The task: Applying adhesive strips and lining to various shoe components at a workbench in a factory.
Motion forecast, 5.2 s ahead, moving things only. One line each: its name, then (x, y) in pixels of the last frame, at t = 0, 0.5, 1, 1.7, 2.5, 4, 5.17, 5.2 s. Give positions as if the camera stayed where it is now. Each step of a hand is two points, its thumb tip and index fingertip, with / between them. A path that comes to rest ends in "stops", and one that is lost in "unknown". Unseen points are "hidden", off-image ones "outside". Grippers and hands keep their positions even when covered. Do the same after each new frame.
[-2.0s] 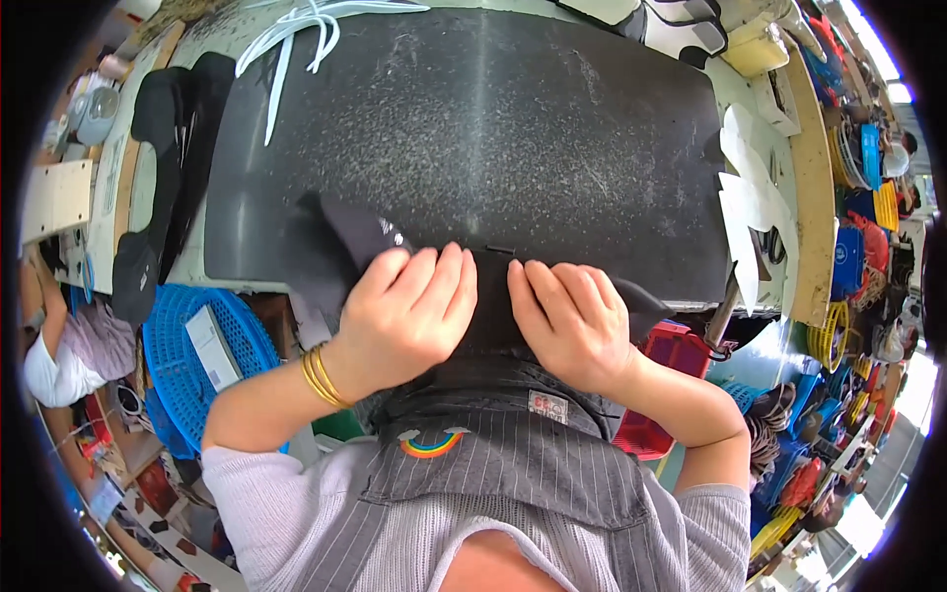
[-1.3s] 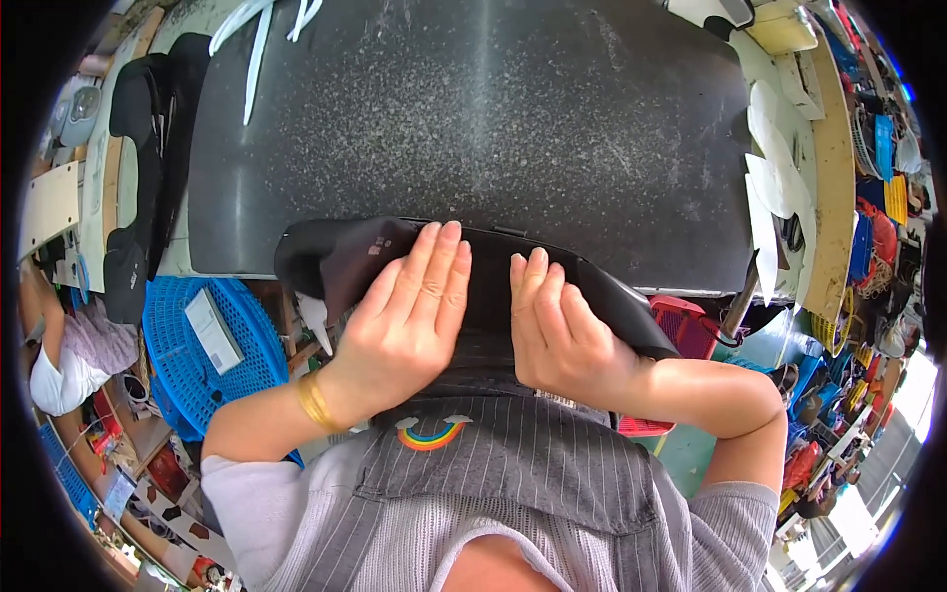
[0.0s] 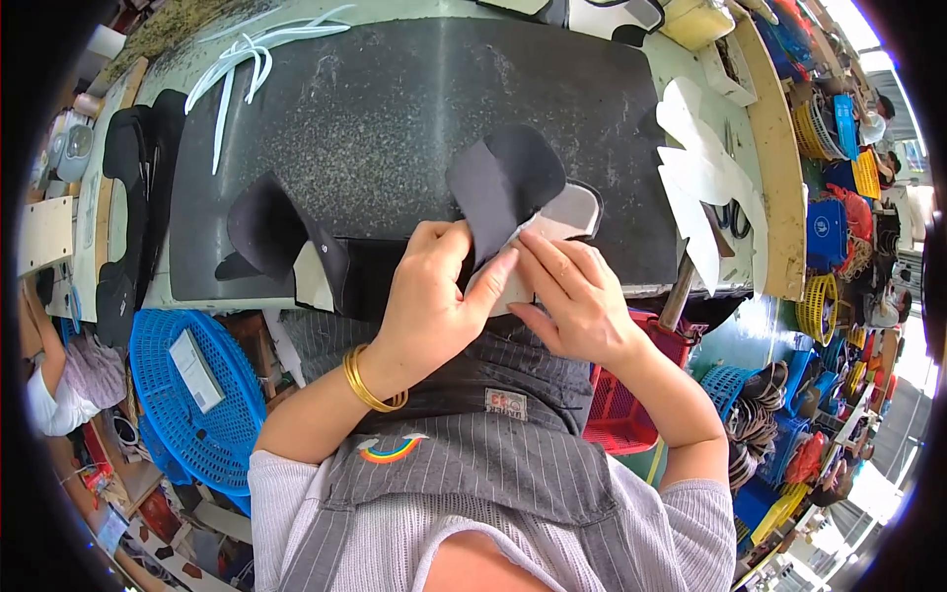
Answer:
black lined shoe upper: (392, 274) (399, 274) (421, 280) (431, 282) (423, 286) stops
left hand: (502, 254)/(488, 244) (499, 249)/(501, 237) (515, 293)/(526, 262) (521, 295)/(531, 249) (518, 291)/(533, 235) (519, 288)/(535, 232) (526, 284)/(539, 226) (526, 284)/(540, 227)
right hand: (522, 306)/(524, 247) (523, 294)/(535, 232) (569, 186)/(569, 203) (542, 198)/(553, 194) (537, 199)/(540, 191) (535, 198)/(544, 181) (538, 201)/(542, 189) (538, 200)/(541, 189)

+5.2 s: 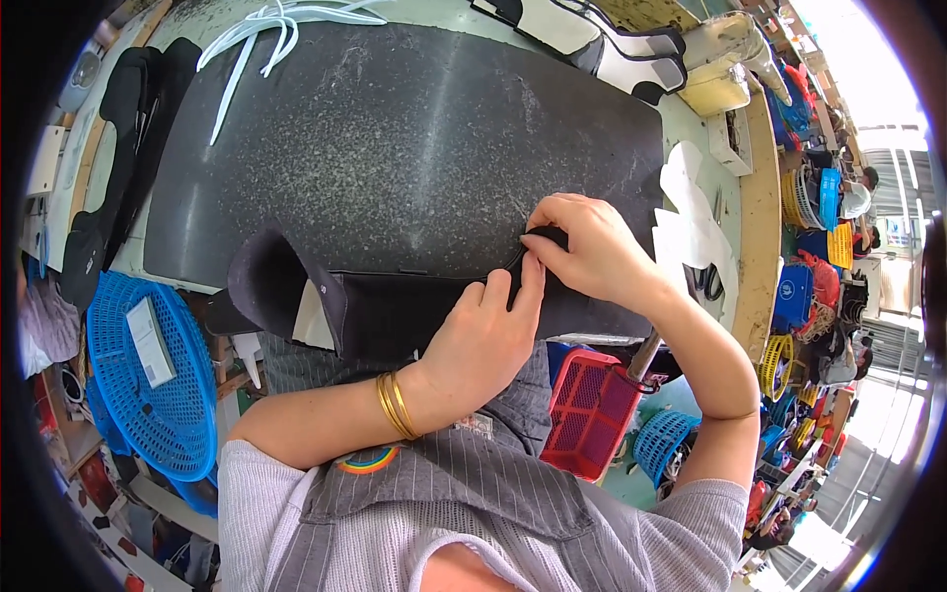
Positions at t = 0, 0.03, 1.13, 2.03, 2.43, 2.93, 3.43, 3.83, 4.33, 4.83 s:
black lined shoe upper: (407, 311) (407, 311) (391, 312) (406, 313) (405, 315) (409, 300) (422, 285) (411, 281) (430, 287) (428, 293)
left hand: (507, 319)/(530, 266) (507, 319)/(531, 266) (514, 326)/(545, 244) (508, 317)/(527, 272) (500, 325)/(514, 289) (401, 363)/(424, 334) (337, 375)/(345, 365) (354, 327)/(346, 298) (314, 291)/(318, 260) (293, 292)/(307, 269)
right hand: (534, 241)/(538, 229) (534, 240)/(539, 229) (556, 225)/(576, 225) (547, 274)/(538, 235) (533, 312)/(532, 242) (517, 374)/(501, 289) (393, 380)/(401, 295) (412, 276)/(414, 266) (379, 327)/(384, 297) (353, 326)/(335, 258)

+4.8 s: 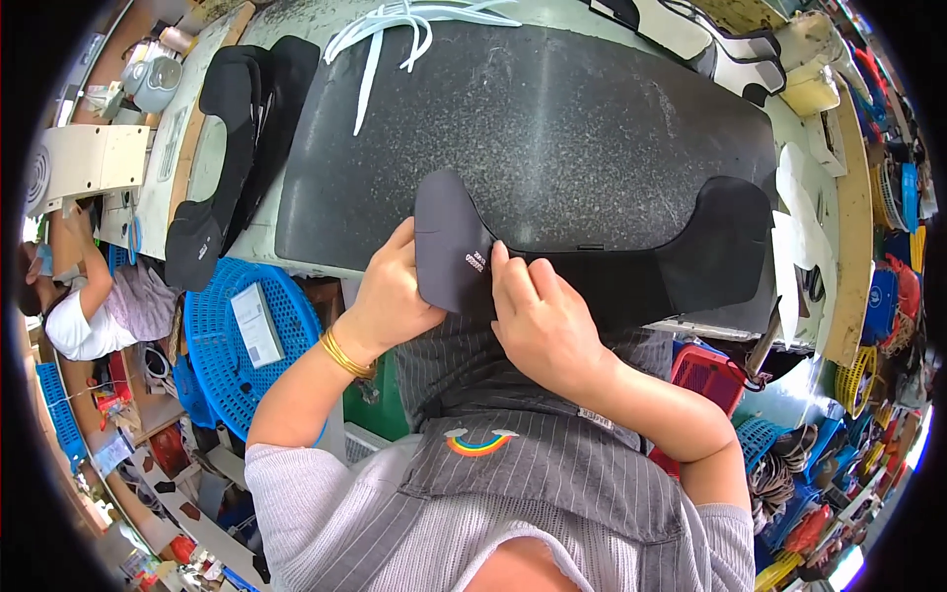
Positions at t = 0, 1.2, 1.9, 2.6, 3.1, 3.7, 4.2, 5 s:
left hand: (451, 280)/(472, 258) (459, 289)/(474, 258) (481, 205)/(465, 201) (476, 219)/(456, 204) (469, 214)/(462, 205) (453, 204)/(436, 168) (455, 223)/(470, 188) (547, 319)/(578, 280)
right hand: (509, 314)/(501, 249) (509, 309)/(505, 243) (493, 296)/(485, 240) (478, 297)/(479, 245) (482, 298)/(479, 243) (489, 313)/(479, 236) (469, 310)/(456, 246) (611, 339)/(597, 310)

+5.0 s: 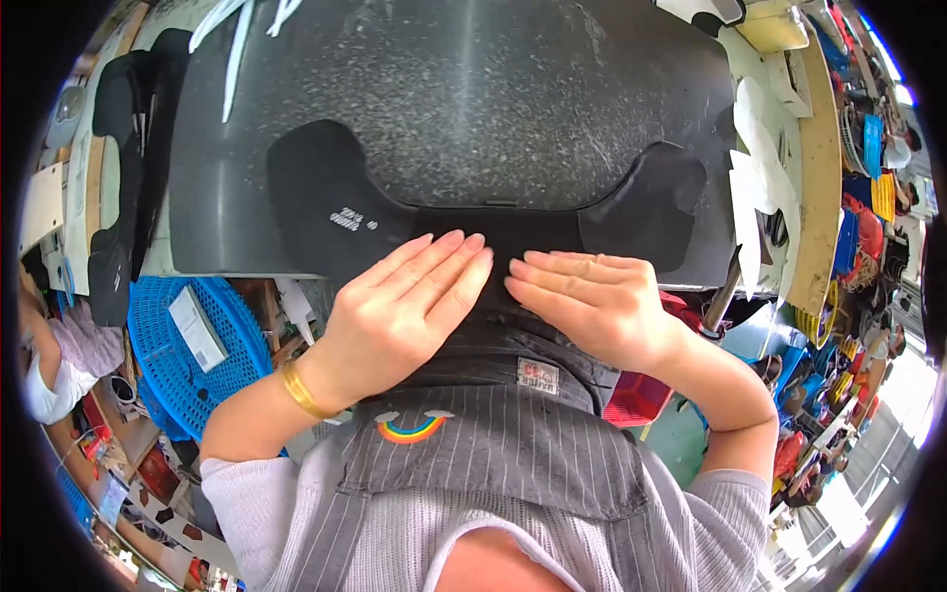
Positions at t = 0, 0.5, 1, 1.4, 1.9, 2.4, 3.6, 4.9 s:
black lined shoe upper: (499, 244) (500, 240) (497, 237) (494, 234) (482, 240) (474, 198) (131, 138) (147, 228)
stack of black shoe uppers: (141, 170) (141, 170) (141, 170) (141, 170) (141, 170) (141, 170) (135, 136) (145, 255)
left hand: (458, 294)/(489, 245) (482, 313)/(515, 275) (519, 296)/(554, 255) (507, 299)/(538, 267) (486, 281)/(520, 247) (358, 181)/(398, 128) (166, 185)/(129, 136) (195, 245)/(142, 240)
right hand: (539, 306)/(518, 276) (553, 324)/(542, 302) (565, 304)/(603, 209) (554, 287)/(613, 182) (713, 191)/(690, 138) (544, 201)/(537, 181) (624, 181)/(615, 191) (605, 185)/(599, 193)

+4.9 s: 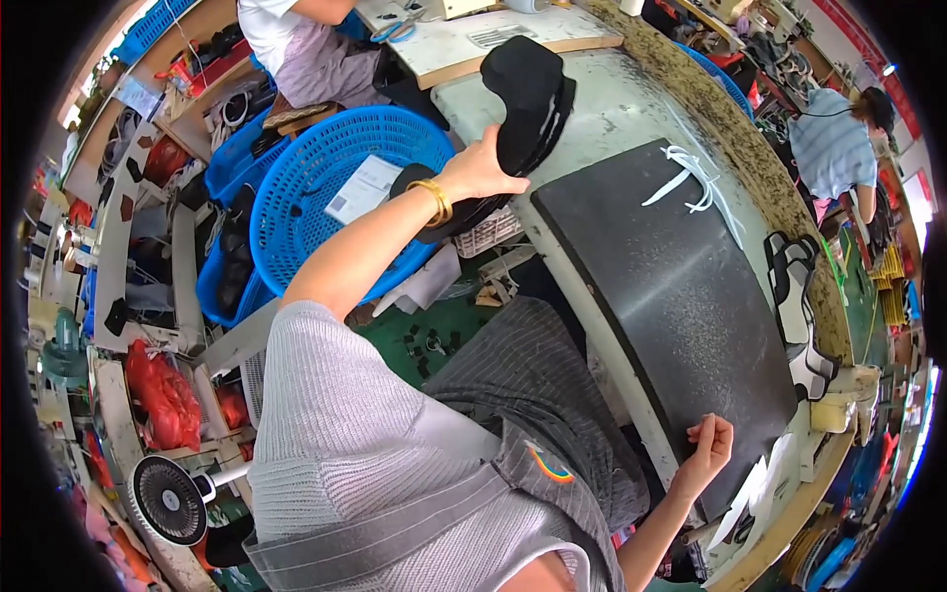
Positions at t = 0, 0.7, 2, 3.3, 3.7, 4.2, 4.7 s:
black lined shoe upper: (515, 133) (377, 219) hidden hidden hidden hidden hidden
stack of black shoe uppers: (521, 145) (378, 224) hidden hidden (476, 218) stops
white notched adhesive piece: hidden hidden (771, 490) (766, 538) (746, 500) (715, 470) (685, 467)
white notched adhesive piece: (735, 511) (735, 511) (735, 511) (800, 530) (795, 477) (802, 483) (769, 476)
left hand: (521, 187)/(493, 125) (398, 235)/(383, 221) (713, 331)/(730, 319) (740, 536)/(778, 519) (758, 490)/(760, 468) (741, 445)/(727, 454) (678, 462)/(686, 440)
right hand: (712, 419)/(705, 421) (717, 421)/(713, 425) (789, 484)/(785, 489) (773, 575)/(776, 568) (763, 520)/(777, 497) (772, 503)/(770, 488) (712, 491)/(742, 467)

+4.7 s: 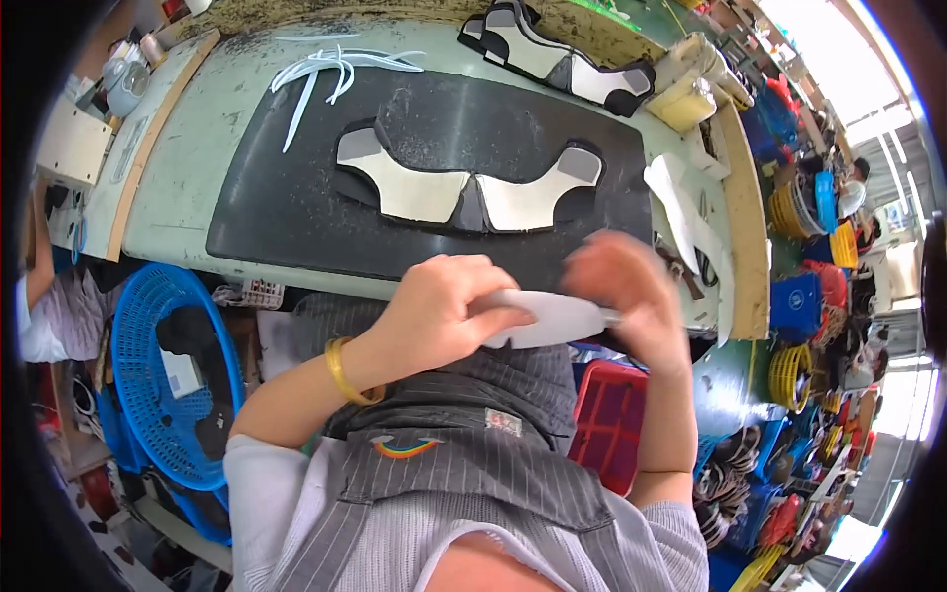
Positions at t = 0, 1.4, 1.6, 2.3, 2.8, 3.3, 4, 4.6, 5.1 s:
black shoe upper with cream panels: (472, 201) (460, 236) (463, 243) (472, 219) (472, 219) (469, 209) (467, 198) (466, 223) (467, 232)
white notched adhesive piece: (536, 318) (456, 246) (462, 249) (473, 207) (469, 205) (468, 192) (464, 182) (462, 200) (472, 215)
left hand: (520, 324)/(510, 294) (404, 254)/(424, 230) (426, 279)/(462, 226) (442, 229)/(465, 196) (447, 213)/(459, 183) (433, 206)/(447, 192) (433, 189)/(442, 174) (421, 205)/(444, 177) (434, 224)/(465, 195)
right hand: (605, 298)/(616, 244) (499, 250)/(489, 225) (501, 252)/(488, 225) (502, 239)/(491, 199) (501, 227)/(505, 218) (495, 224)/(496, 206) (490, 219)/(493, 203) (498, 238)/(496, 208) (493, 243)/(495, 208)

